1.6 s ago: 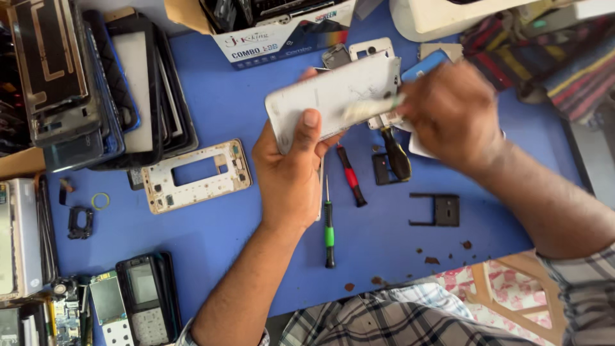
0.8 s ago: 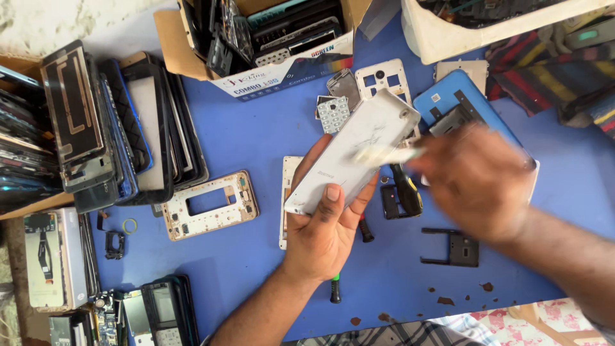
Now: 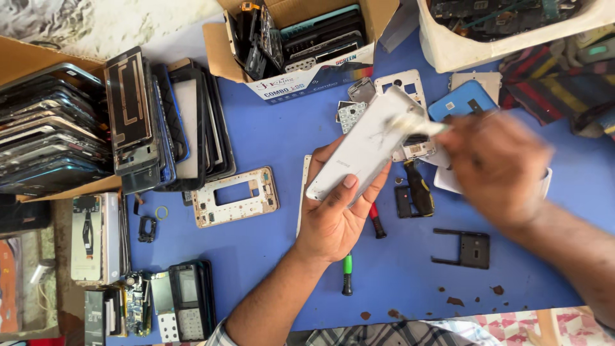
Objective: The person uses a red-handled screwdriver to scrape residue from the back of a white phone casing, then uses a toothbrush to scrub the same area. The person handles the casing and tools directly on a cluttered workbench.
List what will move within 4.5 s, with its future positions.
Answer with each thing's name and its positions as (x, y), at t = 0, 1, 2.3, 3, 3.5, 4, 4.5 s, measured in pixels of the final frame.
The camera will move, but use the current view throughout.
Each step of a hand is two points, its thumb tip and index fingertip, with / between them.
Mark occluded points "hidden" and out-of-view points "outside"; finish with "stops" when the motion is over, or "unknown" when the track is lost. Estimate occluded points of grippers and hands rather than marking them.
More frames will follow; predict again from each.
white phone back casing: (366, 146) (384, 147) (377, 165) (386, 167) (376, 168) (372, 167) (365, 162)
white and green toothbrush: (456, 130) (450, 127) (428, 170) (435, 162) (466, 125) (452, 140) (421, 176)
left hand: (352, 178)/(351, 141) (340, 175)/(371, 144) (374, 190)/(374, 155) (379, 191)/(377, 157) (373, 184)/(375, 153) (371, 181)/(371, 154) (362, 178)/(363, 154)
right hand: (435, 140)/(445, 137) (433, 137)/(440, 131) (412, 163)/(427, 149) (422, 162)/(439, 147) (445, 134)/(462, 121) (433, 150)/(449, 138) (412, 177)/(430, 167)

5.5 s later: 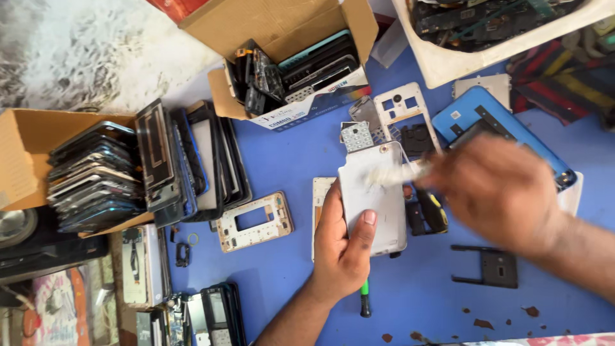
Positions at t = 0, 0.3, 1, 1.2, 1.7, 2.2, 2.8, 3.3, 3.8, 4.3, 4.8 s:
white phone back casing: (373, 200) (382, 202) (354, 198) (354, 208) (327, 194) (291, 189) (331, 228) (339, 234) (359, 220) (360, 217) (362, 213)
white and green toothbrush: (437, 167) (439, 165) (455, 163) (431, 163) (402, 191) (391, 219) (426, 201) (418, 204) (421, 211) (423, 209) (426, 202)
left hand: (370, 212)/(362, 174) (378, 212)/(371, 174) (352, 211)/(345, 180) (351, 224)/(346, 191) (325, 212)/(314, 181) (288, 206)/(281, 176) (309, 237)/(322, 180) (305, 266)/(326, 212) (303, 231)/(348, 214) (309, 236)/(349, 218) (314, 237)/(350, 210)
right hand: (419, 177)/(430, 164) (428, 172)/(442, 154) (429, 157)/(445, 151) (410, 179)/(424, 162) (386, 200)/(402, 183) (389, 233)/(400, 212) (416, 204)/(380, 194) (418, 205)/(379, 195) (415, 221)/(370, 211) (420, 224)/(374, 209) (416, 218)/(374, 203)

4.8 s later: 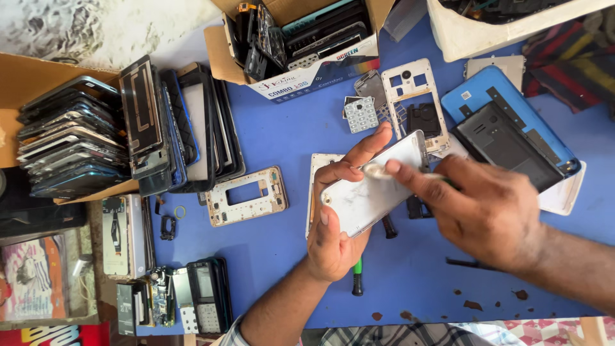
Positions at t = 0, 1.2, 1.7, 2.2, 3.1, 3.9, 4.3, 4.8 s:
white phone back casing: (375, 184) (371, 183) (373, 183) (390, 183) (379, 195) (366, 192) (345, 184) (339, 180)
white and green toothbrush: (438, 179) (428, 192) (432, 183) (466, 162) (444, 161) (451, 160) (448, 186) (439, 183)
left hand: (321, 205)/(361, 180) (319, 219)/(359, 160) (316, 217)/(357, 160) (337, 192)/(368, 136) (338, 199)/(368, 156) (319, 211)/(352, 168) (295, 199)/(325, 177) (288, 196)/(313, 172)
right hand: (424, 196)/(384, 176) (422, 206)/(381, 186) (424, 201)/(384, 179) (445, 173)/(417, 156) (446, 166)/(436, 147) (441, 158)/(455, 157) (432, 185)/(457, 188) (434, 181)/(447, 184)

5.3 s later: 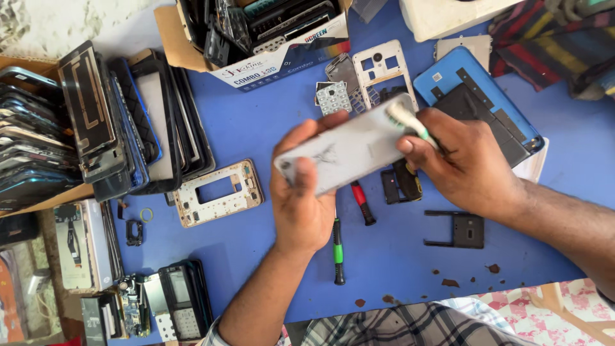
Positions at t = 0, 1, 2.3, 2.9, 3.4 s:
white phone back casing: (346, 145) (332, 144) (357, 113) (334, 134) (387, 187)
white and green toothbrush: (430, 142) (428, 116) (413, 142) (515, 82) hidden
left hand: (303, 167)/(315, 129) (311, 158)/(324, 136) (315, 151)/(357, 127) (298, 156)/(341, 141) (369, 189)/(367, 174)
right hand: (409, 145)/(415, 137) (405, 130)/(369, 118) (403, 145)/(364, 133) (496, 76)/(500, 54) (456, 155)/(431, 132)

